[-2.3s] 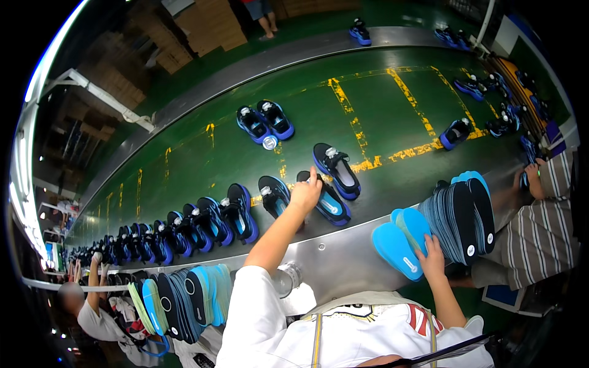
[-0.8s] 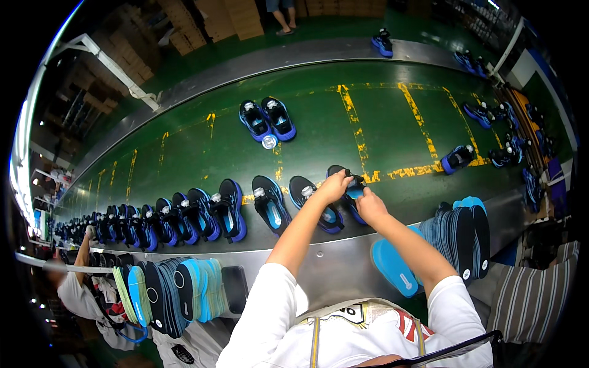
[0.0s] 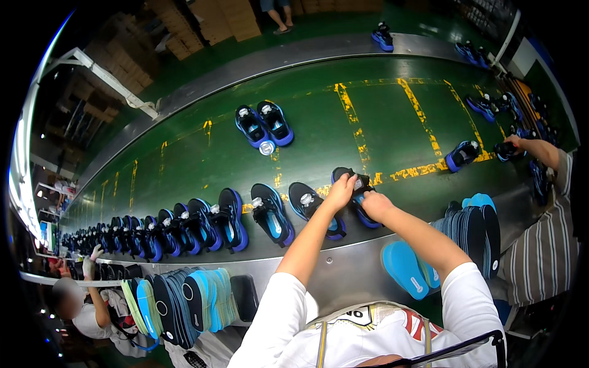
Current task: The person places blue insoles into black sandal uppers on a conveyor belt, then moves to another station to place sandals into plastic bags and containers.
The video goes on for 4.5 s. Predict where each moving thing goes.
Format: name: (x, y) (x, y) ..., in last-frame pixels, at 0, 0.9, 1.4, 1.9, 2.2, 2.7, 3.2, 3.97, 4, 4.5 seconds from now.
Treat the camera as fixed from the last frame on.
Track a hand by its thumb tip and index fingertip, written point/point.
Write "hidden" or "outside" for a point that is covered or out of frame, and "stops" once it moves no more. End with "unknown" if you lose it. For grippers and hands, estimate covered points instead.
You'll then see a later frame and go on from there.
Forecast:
black shoe with blue sole: (463, 155) (463, 155) (463, 155) (463, 155) (463, 155) (451, 151) (386, 157) (383, 157) (383, 157) (392, 186)
black shoe with blue sole: hidden hidden hidden (489, 158) (481, 162) (465, 160) (415, 168) stops
blue insole: hidden (358, 200) (366, 203) (374, 205) stops
blue insole: (404, 270) (404, 270) (404, 270) (404, 270) (404, 270) (404, 270) (404, 270) (418, 259) (419, 259) (415, 195)
left hand: (355, 176)/(350, 180) (350, 181)/(343, 172) (345, 190)/(343, 183) (305, 195)/(308, 201) (287, 284)/(283, 294) (303, 284)/(300, 282) (312, 282)/(310, 277) (390, 165)/(385, 138) (389, 161)/(383, 135) (391, 164)/(388, 164)
right hand: (369, 207)/(368, 206) (363, 220)/(367, 214) (361, 220)/(354, 207) (474, 166)/(475, 161) (477, 172)/(484, 161) (459, 174)/(457, 170) (410, 195)/(409, 176) (431, 282)/(441, 268) (433, 282)/(443, 268) (434, 211)/(437, 210)

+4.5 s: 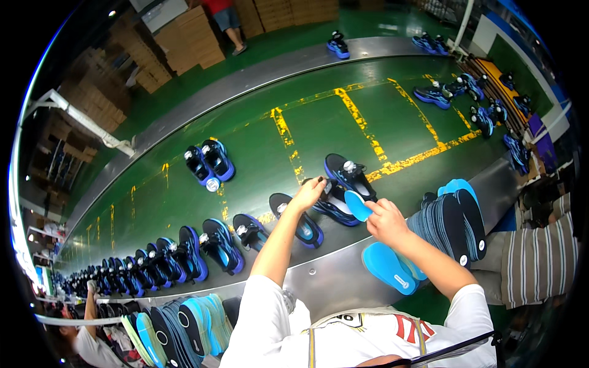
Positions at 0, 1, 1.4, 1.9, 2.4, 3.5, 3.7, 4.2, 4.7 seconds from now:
blue insole: (360, 206) (337, 206) (333, 204) (341, 207) (350, 210) (342, 206) stops
left hand: (325, 181)/(324, 181) (324, 187)/(322, 185) (327, 191)/(323, 187) (334, 196)/(324, 188) (333, 194)/(321, 189) (326, 194)/(319, 190) stops
right hand: (371, 223)/(374, 221) (350, 216)/(349, 213) (340, 205)/(341, 203) (344, 212)/(345, 212) (364, 227)/(358, 211) (354, 218)/(353, 211) (354, 217)/(352, 215) (346, 219)/(344, 216) (348, 225)/(353, 221)

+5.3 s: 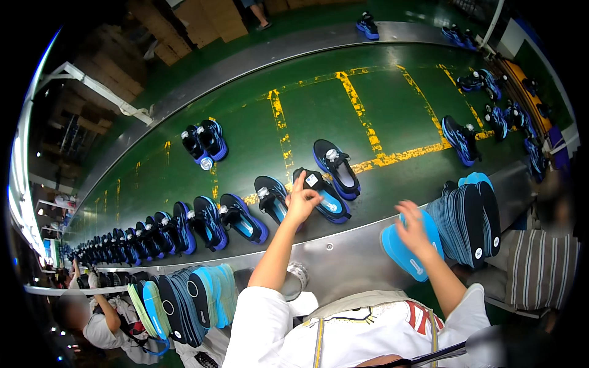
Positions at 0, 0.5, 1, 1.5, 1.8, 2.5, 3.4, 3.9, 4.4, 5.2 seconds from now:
black shoe with blue sole: (337, 169) (338, 170) (358, 180) (359, 181) (357, 181) (356, 181) (357, 181) (355, 183) (335, 183) (350, 178)
black shoe with blue sole: (460, 141) (460, 141) (460, 141) (460, 141) (460, 141) (460, 141) (460, 141) (460, 141) (460, 141) (423, 163)
black shoe with blue sole: hidden hidden hidden hidden hidden hidden (484, 138) (484, 138) (478, 139) (425, 144)
blue insole: hidden (428, 231) (395, 197) (360, 181) (363, 181) (356, 182) (361, 185) (356, 183) stops
left hand: (321, 198)/(317, 198) (342, 169)/(329, 146) (353, 159)/(344, 158) (355, 163)/(348, 166) (352, 160)/(345, 167) (351, 161)/(344, 172) (347, 161)/(335, 156) (343, 174)/(338, 165) (322, 174)/(317, 165) (336, 162)/(330, 164)
right hand: (398, 221)/(399, 207) (432, 256)/(441, 248) (400, 204)/(401, 205) (368, 192)/(367, 190) (374, 194)/(375, 191) (361, 191)/(363, 188) (367, 209)/(374, 203) (379, 193)/(369, 182) (478, 153)/(480, 152) (441, 163)/(438, 158)

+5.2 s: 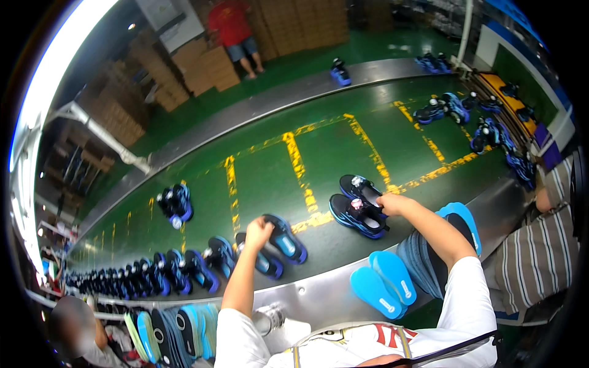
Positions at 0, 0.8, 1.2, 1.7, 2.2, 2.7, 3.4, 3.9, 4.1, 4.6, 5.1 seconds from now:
black shoe with blue sole: (357, 217) (329, 234) (327, 234) (331, 231) (333, 231) (334, 232) (334, 233) (333, 234) (335, 233) (334, 233) (327, 226)
black shoe with blue sole: (365, 195) (349, 210) stops
blue insole: (376, 293) (384, 283) (380, 250) (342, 235) (338, 233) (335, 230) (335, 233) (336, 235) (336, 236) (340, 232) (340, 232)
blue insole: (394, 276) (394, 276) (394, 276) (394, 276) (394, 276) (394, 276) (394, 276) (394, 276) (394, 276) (394, 276) (428, 253)
left hand: (270, 226)/(267, 227) (341, 231)/(330, 213) (331, 221)/(322, 208) (335, 211)/(324, 211) (331, 210)/(325, 216) (332, 210)/(328, 218) (330, 211)/(325, 221) (329, 221)/(325, 215) (331, 224)/(327, 215) (323, 223)/(323, 219) (310, 195)/(308, 199)
right hand: (383, 212)/(381, 208) (387, 307)/(394, 296) (386, 274)/(390, 262) (351, 242)/(352, 241) (339, 250)/(346, 237) (342, 240)/(341, 239) (344, 245)/(345, 243) (346, 251)/(345, 245) (346, 254)/(351, 247) (368, 257)/(367, 240) (437, 276)/(444, 263)

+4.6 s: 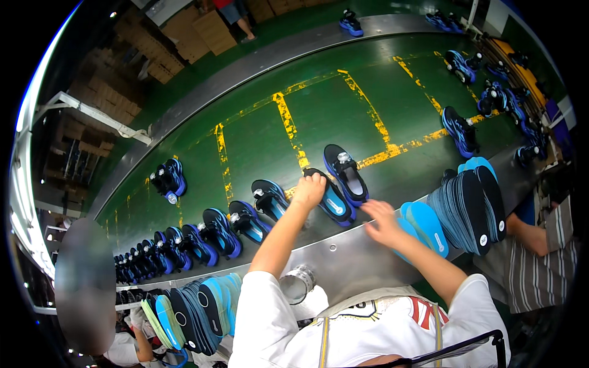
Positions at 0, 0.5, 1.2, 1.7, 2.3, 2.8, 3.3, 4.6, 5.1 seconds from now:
black shoe with blue sole: (345, 174) (345, 174) (354, 181) (362, 180) (369, 177) stops
black shoe with blue sole: (460, 132) (460, 132) (460, 132) (460, 132) (460, 132) (460, 132) (460, 132) (463, 131) (438, 136)
blue insole: (426, 228) (427, 225) (378, 192) (369, 181) (371, 179) hidden hidden (384, 182) (384, 182)
left hand: (318, 187)/(318, 183) (301, 159)/(299, 164) (351, 157)/(342, 159) (357, 163)/(350, 160) (360, 155)/(355, 156) (359, 157)/(352, 160) (354, 167)/(356, 154) (338, 193)/(340, 202) (344, 265)/(338, 262)
right hand: (366, 224)/(364, 207) (438, 248)/(446, 235) (378, 191)/(381, 192) (380, 189)/(380, 189) (383, 188)/(383, 185) (374, 188)/(373, 184) (371, 193)/(368, 187) (467, 139)/(463, 133) (442, 151)/(442, 152)

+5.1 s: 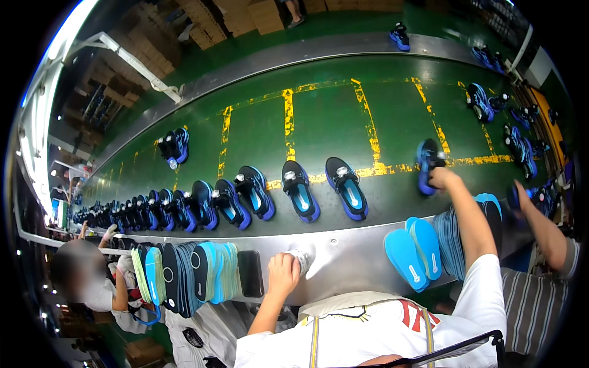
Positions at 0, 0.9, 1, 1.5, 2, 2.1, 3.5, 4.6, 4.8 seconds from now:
black shoe with blue sole: (429, 167) (369, 179) (369, 179) (371, 178) (382, 181) stops
blue insole: (424, 247) (424, 247) (430, 244) (428, 224) (397, 184) (393, 182) hidden (384, 188) (384, 188)
left hand: (297, 263)/(292, 259) (300, 266)/(295, 255) (277, 259)/(278, 255) (376, 196)/(372, 174) (377, 158)/(372, 159) (379, 157)/(374, 160) (373, 162)/(368, 166) (370, 169)/(367, 166) (372, 183)/(368, 183)
right hand: (432, 183)/(433, 184) (413, 277)/(423, 265) (414, 277)/(424, 264) (430, 245)/(438, 228) (405, 199)/(406, 198) (403, 196)/(404, 195) (384, 197)/(383, 193) (492, 176)/(487, 163) (490, 184)/(486, 174)

